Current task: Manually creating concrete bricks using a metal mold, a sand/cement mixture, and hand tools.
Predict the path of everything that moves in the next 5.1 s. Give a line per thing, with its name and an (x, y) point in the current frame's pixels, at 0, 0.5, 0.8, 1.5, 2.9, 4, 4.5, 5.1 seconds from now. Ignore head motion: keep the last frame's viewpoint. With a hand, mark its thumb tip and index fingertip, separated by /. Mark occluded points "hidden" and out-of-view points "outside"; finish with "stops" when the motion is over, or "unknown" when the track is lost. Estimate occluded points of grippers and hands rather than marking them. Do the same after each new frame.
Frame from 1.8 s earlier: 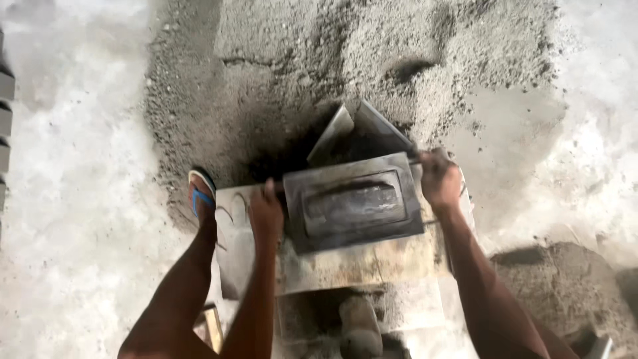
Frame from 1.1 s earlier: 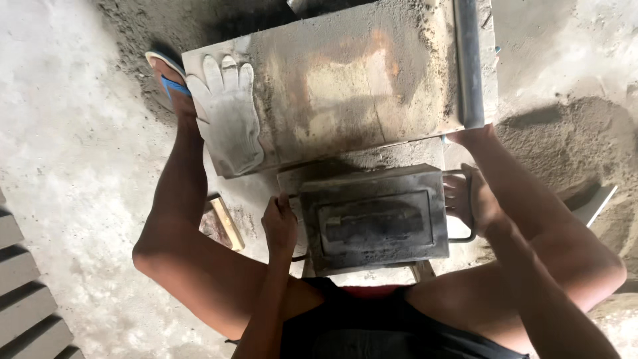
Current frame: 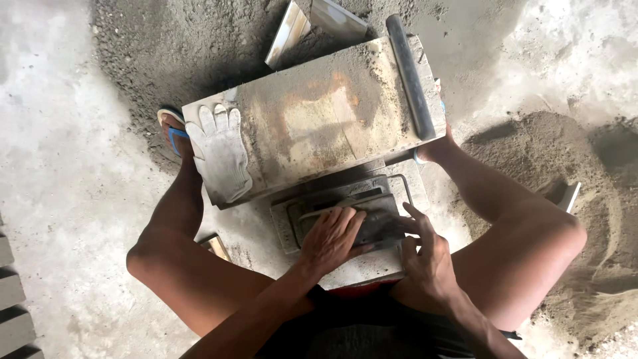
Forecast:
dark mold insert with raised center: (361, 223) (239, 168) (214, 149) stops
fresh gray concrete brick: (351, 225) (351, 225) (351, 225) (351, 225) hidden outside outside outside
left hand: (375, 249)/(360, 214) (269, 168)/(238, 156) (227, 150)/(203, 151) (272, 212)/(281, 217) unknown
right hand: (410, 240)/(410, 212) (263, 149)/(248, 130) (212, 143)/(209, 132) (410, 197)/(393, 198) unknown

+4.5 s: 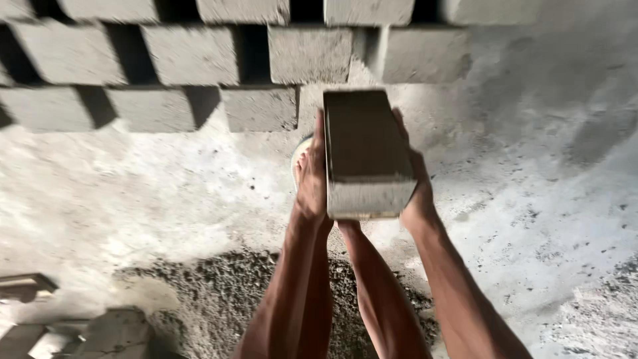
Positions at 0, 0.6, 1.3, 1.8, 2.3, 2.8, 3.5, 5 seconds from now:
fresh gray concrete brick: (366, 152) (371, 114) (353, 104) hidden hidden hidden hidden hidden
black riveted base plate: (365, 215) (363, 145) (356, 243) hidden hidden outside outside outside
left hand: (321, 151)/(323, 120) (330, 93)/(332, 90) (317, 210)/(316, 179) unknown
right hand: (407, 148)/(393, 113) (392, 102)/(383, 89) (380, 217)/(369, 194) unknown

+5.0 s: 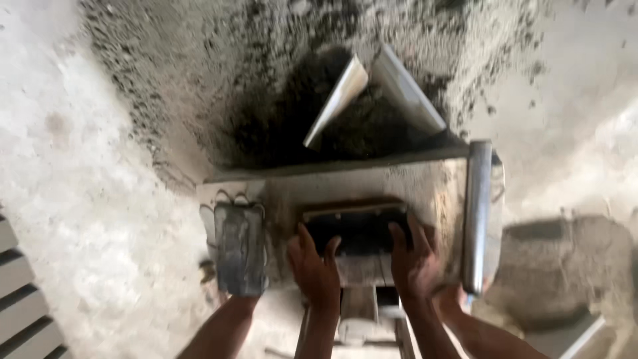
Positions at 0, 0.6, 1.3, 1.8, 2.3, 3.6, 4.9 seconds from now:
rectangular metal brick mold with handles: (367, 307) (367, 307) (365, 277) (368, 307) (358, 224) hidden hidden
black riveted base plate: (356, 229) (367, 260) (356, 253) (356, 253) (356, 253) hidden hidden
flat tile scraper with beige face: (337, 100) (337, 100) (337, 100) (337, 100) (337, 100) outside outside
flat gray tile scraper: (407, 90) (407, 90) (407, 90) (407, 90) (407, 90) outside outside
left hand: (337, 235)/(301, 221) (324, 234)/(319, 219) (307, 278)/(302, 267) (289, 300)/(292, 301) (247, 226)/(261, 232) outside outside
right hand: (393, 221)/(409, 208) (434, 241)/(426, 239) (423, 254)/(427, 249) (446, 293)/(442, 306) (479, 206)/(458, 205) outside (636, 41)/(636, 50)

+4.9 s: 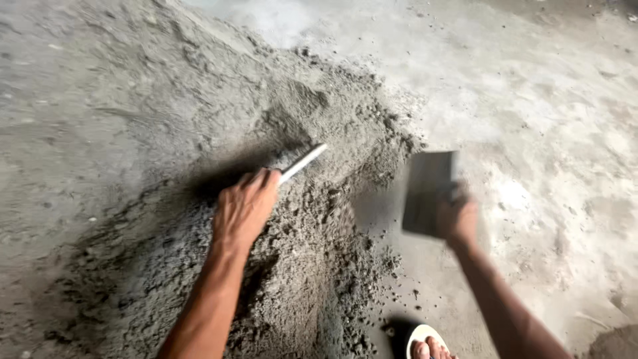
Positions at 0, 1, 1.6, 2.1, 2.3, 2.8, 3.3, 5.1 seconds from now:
flat tile scraper with beige face: (297, 167) (284, 143) (190, 223) (235, 212) (202, 221) (252, 240) outside hidden
flat gray tile scraper: (430, 193) (369, 174) (245, 206) (339, 195) (316, 185) (427, 263) (248, 288) (251, 351)
left hand: (268, 191)/(268, 181) (255, 171)/(254, 169) (181, 252)/(179, 243) (227, 231)/(232, 227) (205, 254)/(206, 240) (228, 262)/(229, 261) outside outside
right hand: (432, 196)/(440, 196) (380, 202)/(376, 170) (277, 244)/(264, 215) (346, 207)/(344, 204) (316, 217)/(319, 209) (422, 261)/(428, 243) (281, 317)/(269, 289) outside/(284, 342)

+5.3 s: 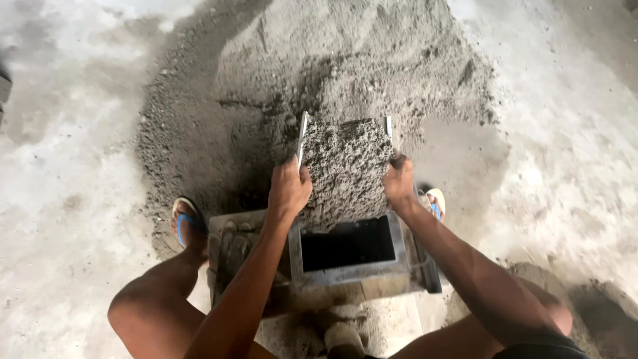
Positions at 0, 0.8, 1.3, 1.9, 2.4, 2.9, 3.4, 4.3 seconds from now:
flat tile scraper with beige face: (302, 142) (349, 217) (288, 195) (299, 187) (316, 211) (351, 196) (289, 142) (317, 215)
flat gray tile scraper: (390, 138) (391, 258) (354, 178) (332, 204) (382, 211) (355, 249) (320, 191) (363, 215)
left hand: (304, 166)/(299, 160) (328, 223)/(329, 219) (301, 225)/(288, 218) (305, 228)/(289, 211) (323, 254)/(309, 236) (323, 207)/(326, 201) (283, 160)/(279, 155) (327, 259)/(311, 239)
right hand: (384, 171)/(386, 162) (408, 244)/(393, 242) (361, 176)/(354, 168) (359, 216)/(361, 218) (405, 254)/(401, 262) (381, 241)/(373, 236) (340, 189)/(328, 185) (402, 248)/(399, 252)

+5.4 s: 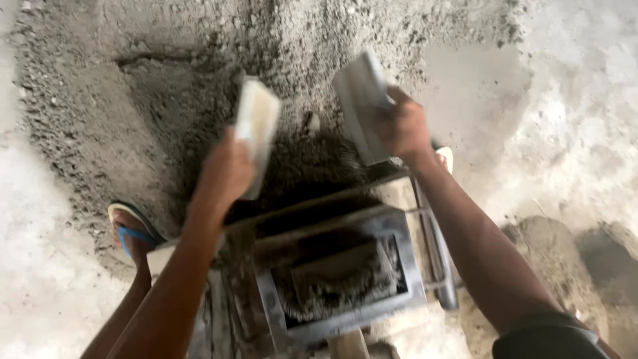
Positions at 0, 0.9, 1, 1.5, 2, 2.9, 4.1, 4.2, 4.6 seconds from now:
flat tile scraper with beige face: (255, 135) (299, 146) stops
flat gray tile scraper: (365, 107) (353, 129) stops
wooden tamper block: hidden hidden hidden hidden outside outside (366, 268) (362, 266) (364, 261)
gray metal pipe: (437, 249) (437, 249) (437, 249) (437, 249) (437, 249) (437, 249) (437, 210) (456, 212) (527, 257)
left hand: (244, 158)/(240, 141) (472, 258)/(460, 247) (527, 249)/(513, 227) outside/(436, 295) outside outside/(207, 334) (404, 280)/(393, 236) (403, 276)/(389, 233) (402, 264)/(386, 237)
right hand: (384, 110)/(394, 116) (441, 255)/(453, 253) (546, 225)/(567, 212) (427, 311)/(407, 305) outside (474, 232)/(466, 222) (431, 205)/(441, 195) (453, 203)/(447, 201) (547, 231)/(483, 230)

